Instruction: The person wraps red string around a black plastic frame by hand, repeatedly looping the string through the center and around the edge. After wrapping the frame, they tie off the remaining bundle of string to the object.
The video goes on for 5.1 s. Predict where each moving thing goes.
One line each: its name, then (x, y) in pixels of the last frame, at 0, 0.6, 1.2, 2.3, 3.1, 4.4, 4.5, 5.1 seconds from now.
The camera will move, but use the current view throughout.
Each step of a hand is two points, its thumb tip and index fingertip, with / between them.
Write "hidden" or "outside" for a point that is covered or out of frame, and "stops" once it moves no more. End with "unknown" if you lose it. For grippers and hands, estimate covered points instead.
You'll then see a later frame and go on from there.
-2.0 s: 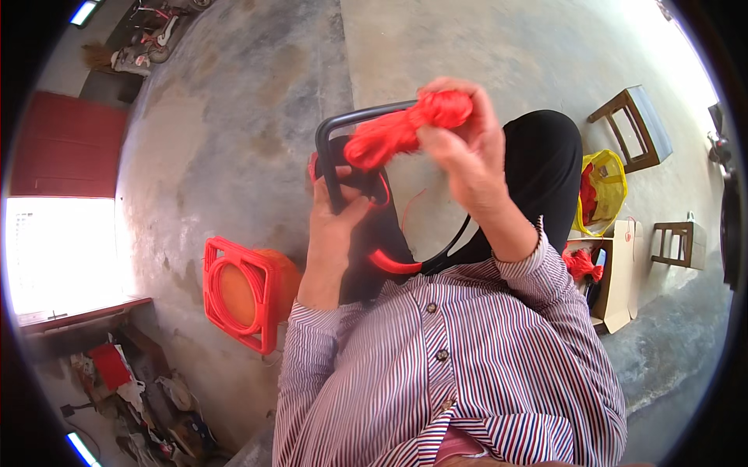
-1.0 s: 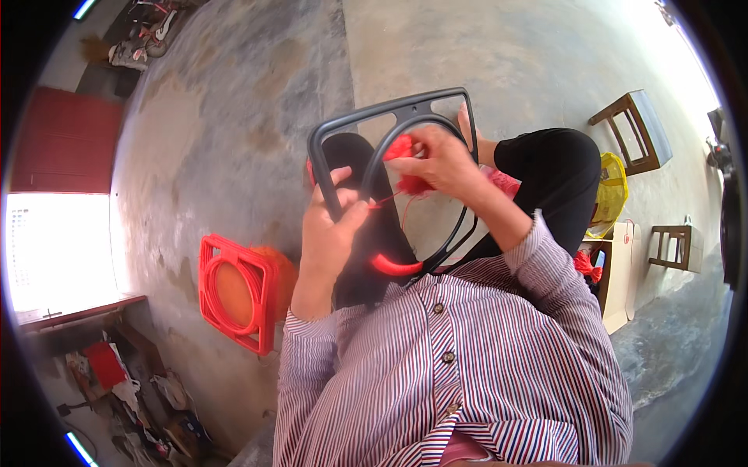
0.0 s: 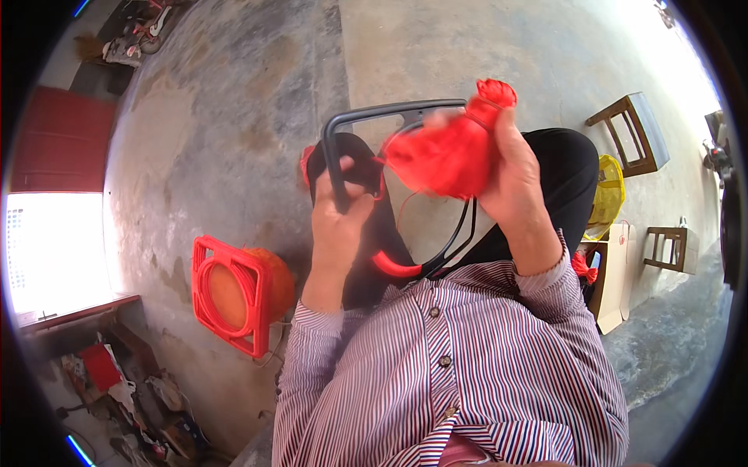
black plastic frame with inner ring: (407, 193) (402, 189) (426, 192) (415, 188) (405, 192) (411, 188) (403, 190) (397, 187)
bundle of red string: (453, 147) (440, 180) (386, 173) (394, 169) (465, 128) (410, 131) (425, 128) (435, 173)
left hand: (367, 198)/(360, 186) (363, 196)/(368, 201) (385, 203)/(373, 163) (370, 201)/(376, 201) (364, 198)/(361, 188) (375, 200)/(352, 159) (369, 198)/(346, 163) (353, 193)/(359, 198)
right hand: (511, 108)/(455, 98) (425, 170)/(431, 158) (390, 197)/(402, 152) (393, 172)/(397, 157) (510, 106)/(481, 84) (441, 134)/(434, 112) (467, 115)/(454, 99) (430, 158)/(440, 153)

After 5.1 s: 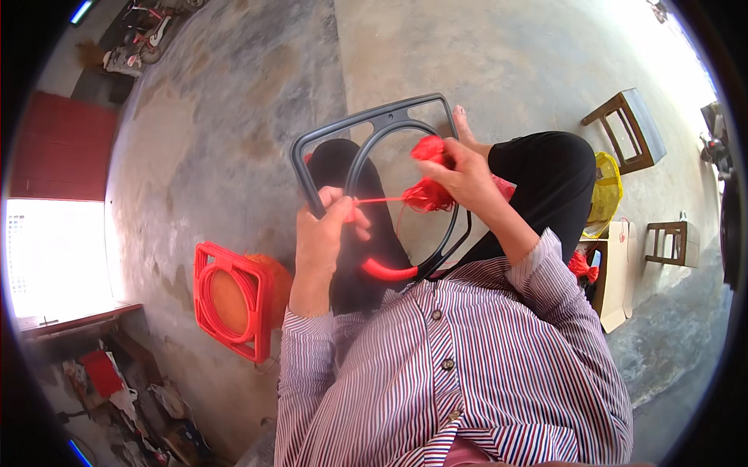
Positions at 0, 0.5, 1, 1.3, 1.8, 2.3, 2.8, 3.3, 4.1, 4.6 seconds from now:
black plastic frame with inner ring: (390, 190) (402, 187) (389, 193) (366, 202) (364, 198) (402, 187) (388, 189) (370, 198) (393, 190) (371, 195)
bundle of red string: (429, 175) (353, 168) (454, 130) (506, 202) (491, 161) (356, 169) (415, 128) (517, 230) (347, 172) (538, 167)
left hand: (347, 196)/(353, 202) (365, 205)/(354, 174) (343, 198)/(340, 189) (315, 203)/(323, 200) (310, 206)/(322, 208) (363, 207)/(356, 180) (352, 205)/(350, 207) (324, 203)/(331, 206) (361, 202)/(350, 173) (328, 205)/(330, 208)
right hand: (423, 161)/(433, 156) (393, 180)/(391, 159) (476, 114)/(444, 97) (534, 156)/(494, 155) (504, 130)/(486, 127) (387, 172)/(378, 161) (474, 108)/(451, 88) (534, 208)/(499, 215) (389, 181)/(387, 157) (574, 123)/(507, 103)

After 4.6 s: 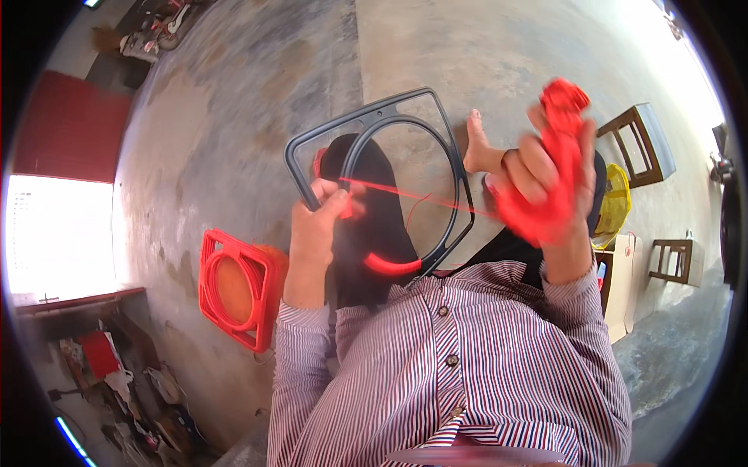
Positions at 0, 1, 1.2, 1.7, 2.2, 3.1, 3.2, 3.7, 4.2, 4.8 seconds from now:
black plastic frame with inner ring: (388, 187) (417, 186) (426, 188) (383, 188) (402, 184) (395, 187) (388, 184) (391, 185) (388, 182) (394, 181)
bundle of red string: (552, 169) (373, 155) (385, 156) (510, 179) (426, 180) (468, 128) (491, 168) (459, 194) (447, 186) (378, 165)
left hand: (345, 193)/(347, 196) (379, 191)/(371, 163) (389, 193)/(378, 150) (339, 188)/(342, 185) (353, 186)/(360, 190) (350, 190)/(346, 180) (344, 189)/(347, 185) (340, 182)/(347, 190) (331, 191)/(349, 196) (351, 211)/(369, 194)
right hand: (587, 130)/(526, 106) (421, 165)/(408, 158) (398, 176)/(405, 141) (550, 133)/(481, 123) (406, 157)/(413, 150) (515, 96)/(460, 90) (530, 128)/(462, 127) (458, 168)/(446, 170) (439, 179)/(460, 162) (379, 164)/(383, 141)

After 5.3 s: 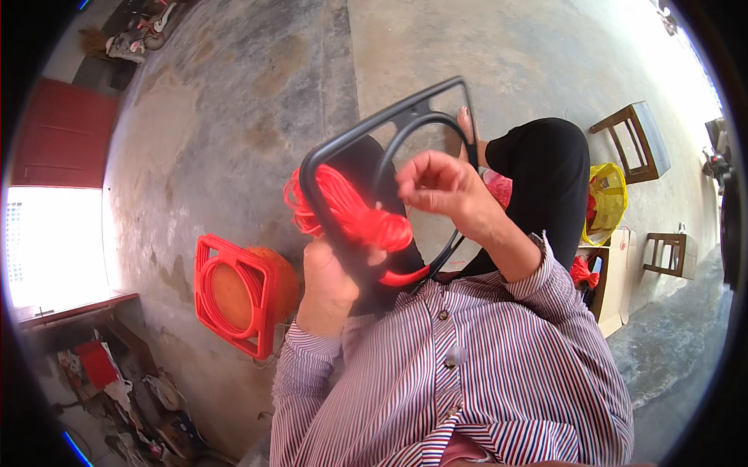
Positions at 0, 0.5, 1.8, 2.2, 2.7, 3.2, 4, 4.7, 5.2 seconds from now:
black plastic frame with inner ring: (400, 184) (393, 187) (458, 204) (433, 214) (378, 198) (371, 204) (384, 204) (403, 210) (363, 206)
bundle of red string: (348, 210) (456, 141) (406, 214) (375, 202) (517, 200) (451, 212) (434, 212) (352, 205) (562, 193)
left hand: (324, 214)/(367, 206) (315, 202)/(356, 197) (370, 203)/(431, 218) (349, 218)/(381, 209) (292, 207)/(332, 210) (308, 209)/(348, 216) (338, 223)/(358, 208) (349, 218)/(365, 202) (292, 220)/(313, 222)
right hand: (413, 210)/(396, 176) (514, 126)/(489, 109) (456, 217)/(423, 172) (413, 241)/(410, 176) (538, 151)/(491, 139) (452, 214)/(461, 195) (426, 213)/(437, 190) (397, 237)/(387, 183) (564, 147)/(541, 165)

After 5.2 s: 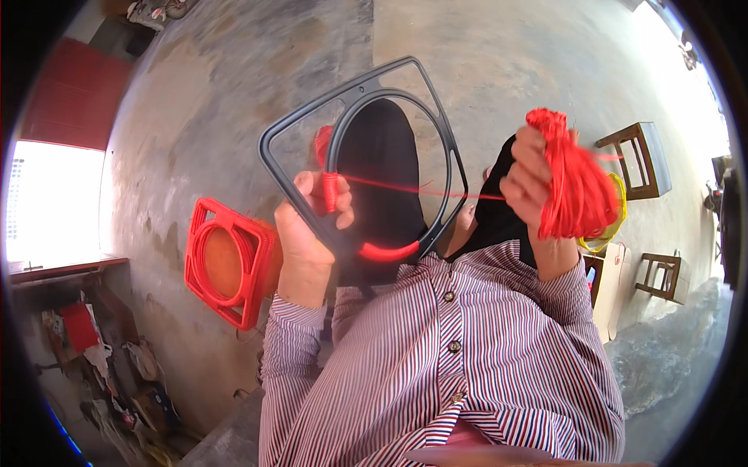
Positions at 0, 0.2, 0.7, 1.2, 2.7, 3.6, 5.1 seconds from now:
black plastic frame with inner ring: (374, 168) (375, 170) (432, 166) (414, 165) (433, 171) (383, 159) (393, 157)
bundle of red string: (568, 177) (496, 196) (387, 148) (382, 156) (393, 183) (454, 182) (466, 171)
left hand: (302, 173)/(322, 177) (309, 172)/(336, 180) (340, 160)/(399, 172) (361, 169)/(380, 158) (359, 169)/(393, 162) (323, 171)/(358, 180) (325, 159)/(366, 159)
right hand: (572, 135)/(550, 148) (495, 161)/(485, 163) (412, 166)/(399, 146) (413, 210)/(409, 146) (441, 180)/(425, 140) (444, 183)/(459, 166) (525, 129)/(490, 118)

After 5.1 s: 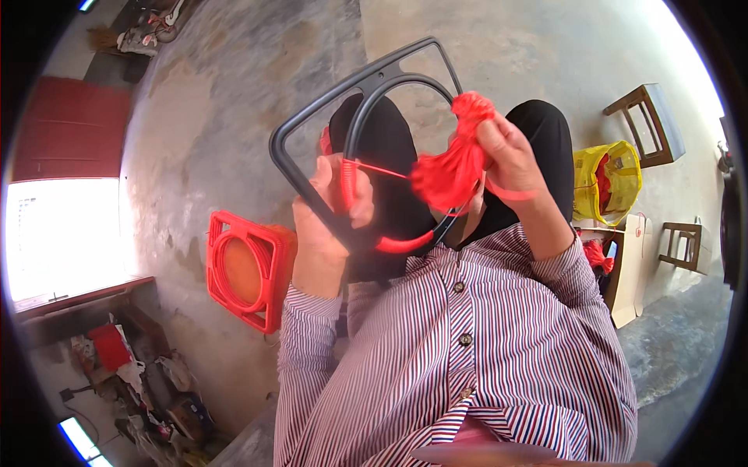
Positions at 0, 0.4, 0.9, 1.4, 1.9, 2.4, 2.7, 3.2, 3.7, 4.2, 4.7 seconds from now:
black plastic frame with inner ring: (379, 154) (371, 160) (395, 149) (416, 157) (386, 155) (386, 149) (431, 158) (408, 150) (389, 155) (412, 148) (398, 153)
bundle of red string: (455, 158) (454, 158) (392, 148) (372, 173) (448, 105) (423, 165) (378, 154) (367, 146) (431, 173) (375, 133) (364, 148)
left hand: (313, 166)/(353, 160) (326, 166)/(354, 172) (334, 169)/(370, 158) (340, 171)/(389, 166) (322, 173)/(358, 152) (341, 167)/(373, 159) (340, 160)/(411, 165) (360, 166)/(379, 151) (330, 164)/(366, 163) (330, 161)/(400, 158) (360, 163)/(373, 146)
right hand: (509, 105)/(472, 99) (450, 144)/(461, 133) (390, 150)/(395, 132) (427, 146)/(407, 113) (503, 93)/(467, 74) (410, 160)/(419, 142) (415, 153)/(386, 121) (417, 167)/(404, 118) (453, 158)/(459, 133) (398, 136)/(379, 118) (406, 163)/(400, 120)

